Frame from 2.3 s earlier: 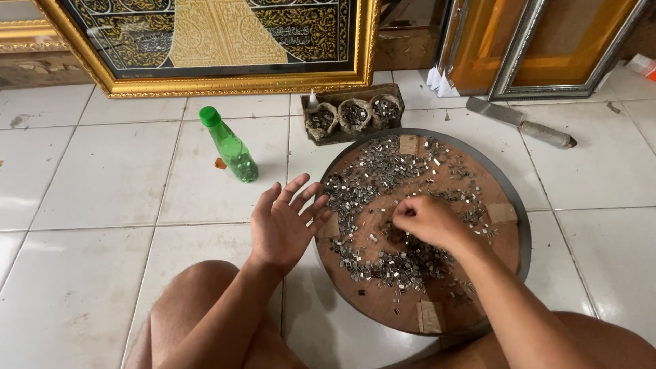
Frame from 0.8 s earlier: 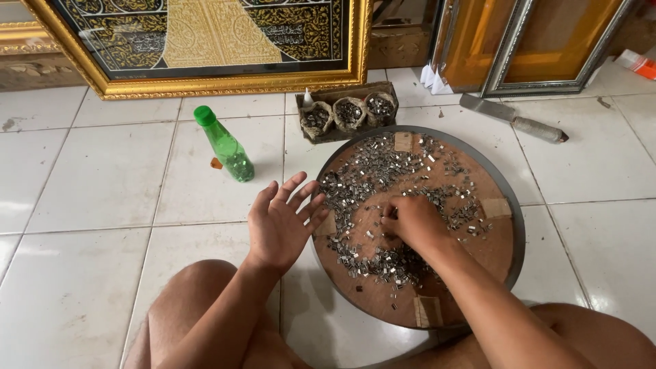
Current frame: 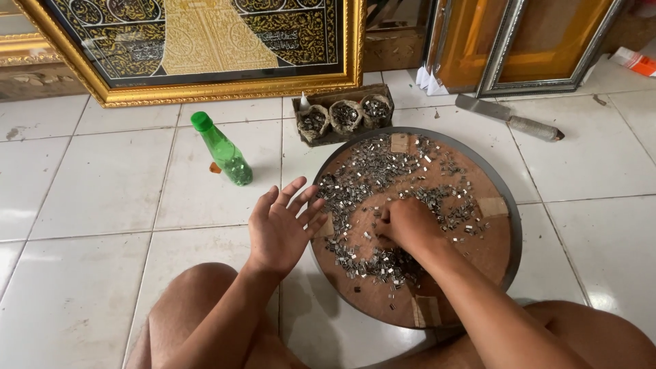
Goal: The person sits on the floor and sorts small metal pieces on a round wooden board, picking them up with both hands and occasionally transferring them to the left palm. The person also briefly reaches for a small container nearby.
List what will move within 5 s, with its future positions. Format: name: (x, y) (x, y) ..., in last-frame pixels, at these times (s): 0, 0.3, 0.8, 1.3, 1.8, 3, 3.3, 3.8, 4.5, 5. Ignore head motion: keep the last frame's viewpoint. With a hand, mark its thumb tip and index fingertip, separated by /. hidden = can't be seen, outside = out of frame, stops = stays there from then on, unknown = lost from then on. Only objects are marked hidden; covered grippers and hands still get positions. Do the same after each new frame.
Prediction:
handful of small metal pieces: (379, 217) (389, 203) (375, 210) (369, 192) (365, 203) (374, 186) (368, 185) (373, 183) (364, 192) (369, 197)
right hand: (374, 238)/(381, 231) (384, 195)/(382, 198) (374, 221)/(371, 218) (373, 193)/(370, 196) (362, 206)/(365, 206) (374, 190)/(376, 193) (370, 185)/(369, 188) (372, 183)/(370, 183) (364, 191)/(363, 191) (367, 198)/(366, 198)

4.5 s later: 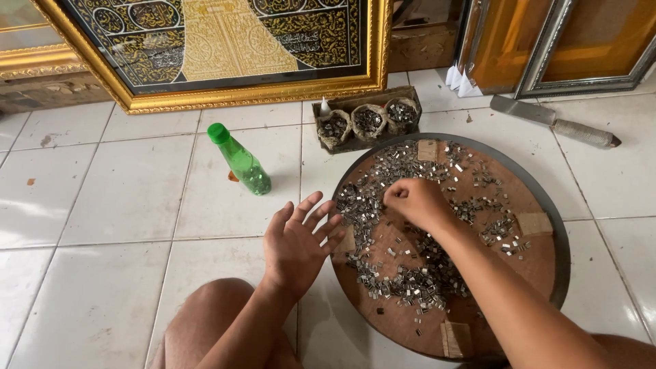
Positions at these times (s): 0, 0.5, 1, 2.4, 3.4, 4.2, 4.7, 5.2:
handful of small metal pieces: (386, 202) (392, 207) (393, 196) (380, 220) (377, 220) (380, 220) (384, 211) (383, 211)
right hand: (387, 201)/(386, 201) (390, 207)/(389, 208) (389, 198)/(391, 205) (380, 222)/(377, 220) (370, 220)/(374, 225) (378, 228)/(378, 222) (383, 211)/(383, 212) (383, 214)/(378, 209)

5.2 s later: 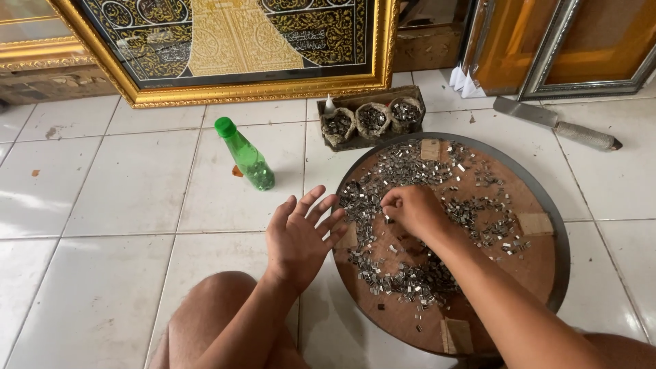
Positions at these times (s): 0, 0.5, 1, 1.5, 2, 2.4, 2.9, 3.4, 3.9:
handful of small metal pieces: (385, 209) (379, 210) (384, 209) (384, 208) (376, 210) (377, 207) (375, 223) (382, 189) hidden
left hand: (292, 200)/(322, 189) (292, 199)/(322, 188) (290, 199)/(321, 188) (291, 200)/(322, 189) (291, 200)/(321, 189) (291, 200)/(321, 189) (292, 200)/(322, 190) (332, 202)/(362, 194) (406, 144)/(412, 148)
right hand: (386, 212)/(380, 207) (379, 217)/(375, 213) (387, 214)/(381, 210) (385, 212)/(384, 210) (379, 213)/(376, 212) (377, 210)/(375, 209) (374, 220)/(378, 223) (382, 174)/(374, 181) (402, 134)/(385, 128)

